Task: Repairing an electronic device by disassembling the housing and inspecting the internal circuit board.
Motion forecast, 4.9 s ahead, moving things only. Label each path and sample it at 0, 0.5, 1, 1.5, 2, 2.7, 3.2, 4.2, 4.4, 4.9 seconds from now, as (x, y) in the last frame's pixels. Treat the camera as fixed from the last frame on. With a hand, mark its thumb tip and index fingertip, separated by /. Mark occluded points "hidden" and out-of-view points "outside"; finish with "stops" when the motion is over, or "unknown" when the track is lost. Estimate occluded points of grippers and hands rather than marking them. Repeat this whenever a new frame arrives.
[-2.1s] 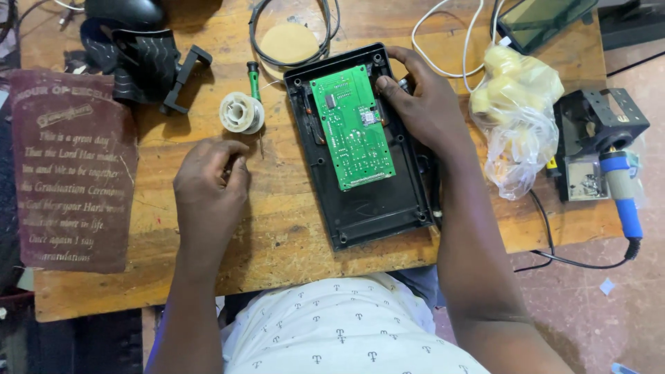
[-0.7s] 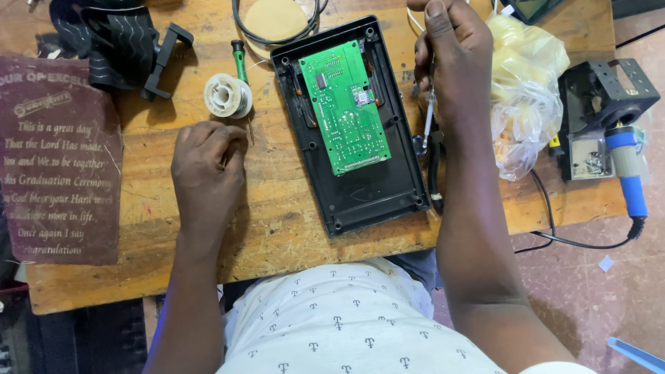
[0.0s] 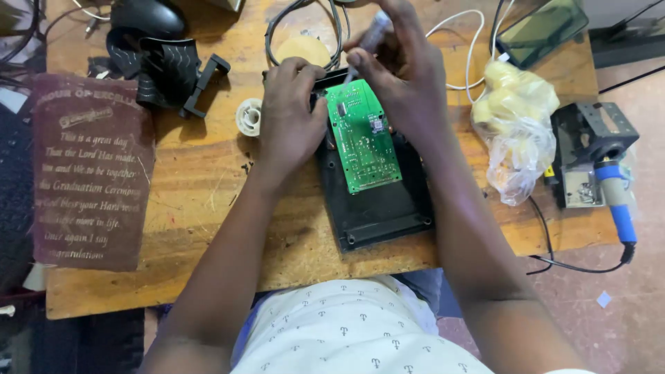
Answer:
clear-handled screwdriver: (366, 46) (354, 48) (344, 54) (339, 66) (353, 60) (351, 67) (356, 68) (430, 46) stops
black plastic housing: (370, 159) (376, 172) stops
left hand: (320, 95)/(323, 75) (327, 100)/(334, 92) (327, 101)/(334, 91) (334, 104)/(335, 92) (339, 108)/(340, 98) (337, 104)/(342, 95) (336, 105)/(344, 94) (269, 157)/(272, 160) (264, 164)/(267, 160) (344, 132)/(351, 120)
right hand: (349, 55)/(368, 5) (344, 47)/outside (330, 62)/(338, 16) (343, 64)/(324, 41) (346, 66)/(345, 27) (364, 48)/(348, 47) (367, 57)/(357, 50) (427, 39)/(440, 5) (423, 38)/(443, 4) (416, 40)/(435, 6)

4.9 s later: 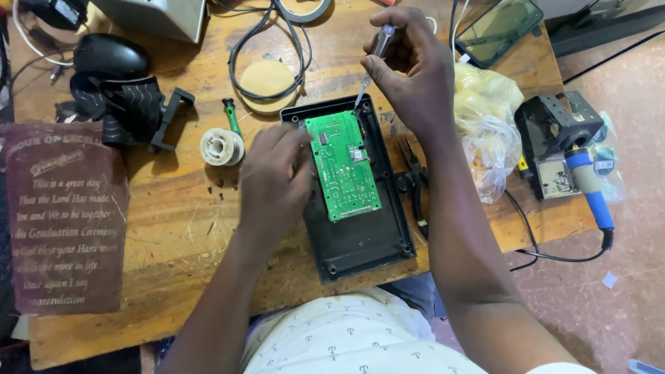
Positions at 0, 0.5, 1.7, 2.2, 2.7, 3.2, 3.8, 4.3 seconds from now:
clear-handled screwdriver: (375, 62) (364, 63) (368, 69) (364, 72) (368, 72) (365, 70) (367, 72) (370, 66)
left hand: (307, 152)/(313, 139) (350, 107)/(355, 104) (332, 122)/(357, 95) (331, 122)/(350, 102) (347, 116)/(347, 111) stops
right hand: (364, 57)/(373, 25) (353, 65)/(359, 33) (362, 66)/(361, 44) (365, 71)/(354, 39) (362, 64)/(370, 57) (369, 62)/(363, 35) (380, 51)/(367, 42) (376, 51)/(369, 31)

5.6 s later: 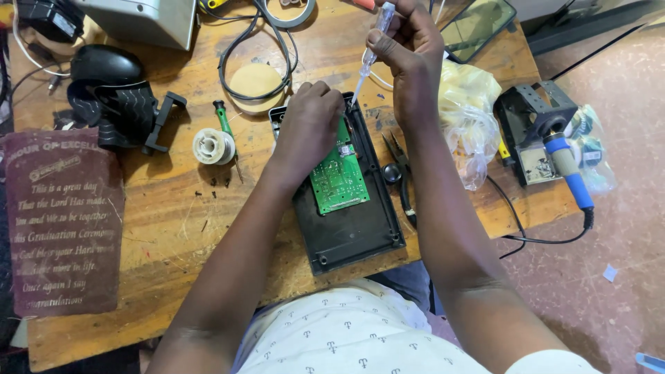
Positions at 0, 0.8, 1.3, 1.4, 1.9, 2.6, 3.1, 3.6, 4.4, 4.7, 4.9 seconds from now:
clear-handled screwdriver: (371, 52) (372, 53) (371, 54) (369, 54) (309, 101) (298, 108) (296, 103) (298, 105) (298, 116) stops
left hand: (332, 109)/(337, 117) (338, 105)/(336, 114) (339, 106)/(335, 114) (338, 103)/(335, 110) (232, 169)/(232, 172) (292, 141)/(292, 121) (294, 148)/(299, 137) (299, 153)/(300, 139) stops
right hand: (368, 36)/(377, 10) (369, 36)/(377, 9) (369, 36)/(378, 12) (368, 37)/(375, 15) (296, 97)/(300, 66) (282, 105)/(286, 79) (281, 103)/(288, 75) (283, 111)/(300, 86) (291, 127)/(292, 114) (286, 120)/(281, 106) (284, 122)/(284, 109)

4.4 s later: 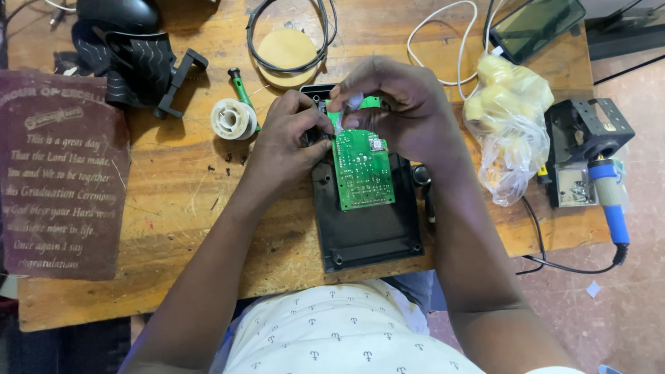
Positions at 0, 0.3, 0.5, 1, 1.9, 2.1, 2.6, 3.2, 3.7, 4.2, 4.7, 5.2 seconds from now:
clear-handled screwdriver: (347, 108) (348, 103) (348, 103) (347, 107) (356, 102) (357, 98) (353, 99) (354, 97) (354, 100) (317, 120) (378, 70) (371, 92)
left hand: (328, 144)/(329, 133) (328, 142)/(330, 132) (329, 143)/(331, 131) (328, 140)/(330, 131) (338, 137)/(333, 133) (336, 134)/(335, 132) (337, 138)/(332, 135) (338, 138)/(336, 132) (336, 138)/(337, 133) (335, 139)/(352, 103) (339, 135)/(330, 142) (340, 138)/(334, 139)
right hand: (336, 119)/(340, 105) (332, 111)/(330, 94) (331, 113)/(332, 97) (349, 103)/(335, 89) (370, 78)/(356, 76) (365, 85)/(362, 83) (361, 85)/(350, 83) (352, 105)/(351, 82) (350, 97)/(351, 79) (323, 137)/(312, 118) (375, 88)/(372, 83) (374, 102)/(368, 94)

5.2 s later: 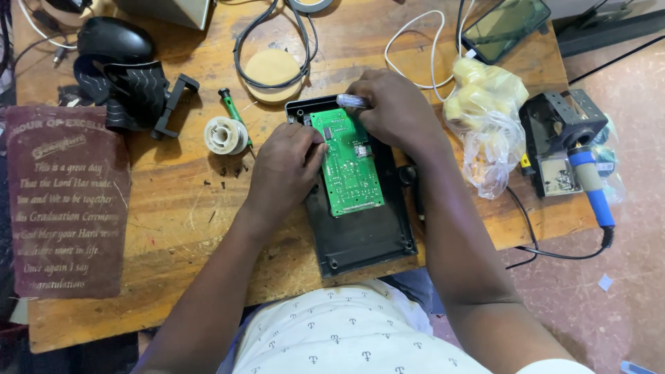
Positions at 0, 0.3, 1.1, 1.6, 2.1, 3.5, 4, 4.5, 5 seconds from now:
clear-handled screwdriver: (352, 102) (353, 97) (351, 97) (351, 97) (350, 98) (357, 91) (355, 96) (398, 46) (415, 34)
green and yellow circuit board: (347, 161) (347, 161) (347, 161) (347, 161) (347, 161) (349, 164) (347, 161) (314, 137) (342, 71)
left hand: (325, 146)/(319, 147) (326, 145)/(315, 149) (322, 148)/(323, 142) (324, 147)/(316, 151) (323, 147)/(315, 149) (333, 165)/(327, 137) (330, 157)/(325, 129) (307, 140)/(318, 106) (304, 74)/(358, 84)
right hand: (356, 110)/(350, 104) (350, 109)/(352, 102) (346, 108)/(354, 102) (346, 108)/(354, 104) (346, 108)/(354, 103) (351, 105)/(345, 103) (349, 109)/(350, 105) (369, 51)/(350, 59) (389, 34)/(380, 38)

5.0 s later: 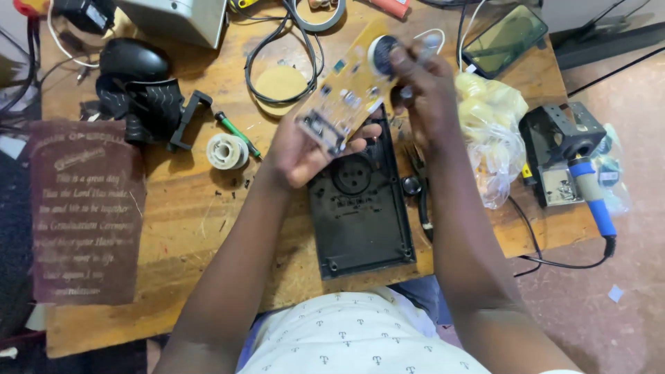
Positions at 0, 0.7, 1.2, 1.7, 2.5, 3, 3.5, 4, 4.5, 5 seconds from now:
clear-handled screwdriver: (421, 54) (447, 52) (397, 76) (382, 78) (360, 82) (362, 90) (360, 97) (360, 97) (379, 92) (358, 103)
green and yellow circuit board: (351, 88) (377, 79) (375, 125) (374, 145) (367, 153) (357, 166) (347, 178) (353, 168) (332, 104) (256, 75)
left hand: (316, 92)/(366, 100) (296, 74)/(341, 88) (310, 75)/(341, 93) (322, 75)/(346, 103) (328, 86)/(347, 99) (334, 84)/(346, 102) (322, 85)/(339, 110) (322, 88)/(335, 100) (352, 127)/(336, 71) (310, 98)/(315, 100)
right hand: (396, 55)/(387, 58) (438, 39)/(403, 35) (370, 73)/(353, 80) (365, 79)/(349, 85) (336, 97)/(324, 87) (350, 104)/(342, 96) (345, 113)/(341, 106) (351, 112)/(345, 99) (365, 78)/(366, 70) (340, 88)/(334, 103)

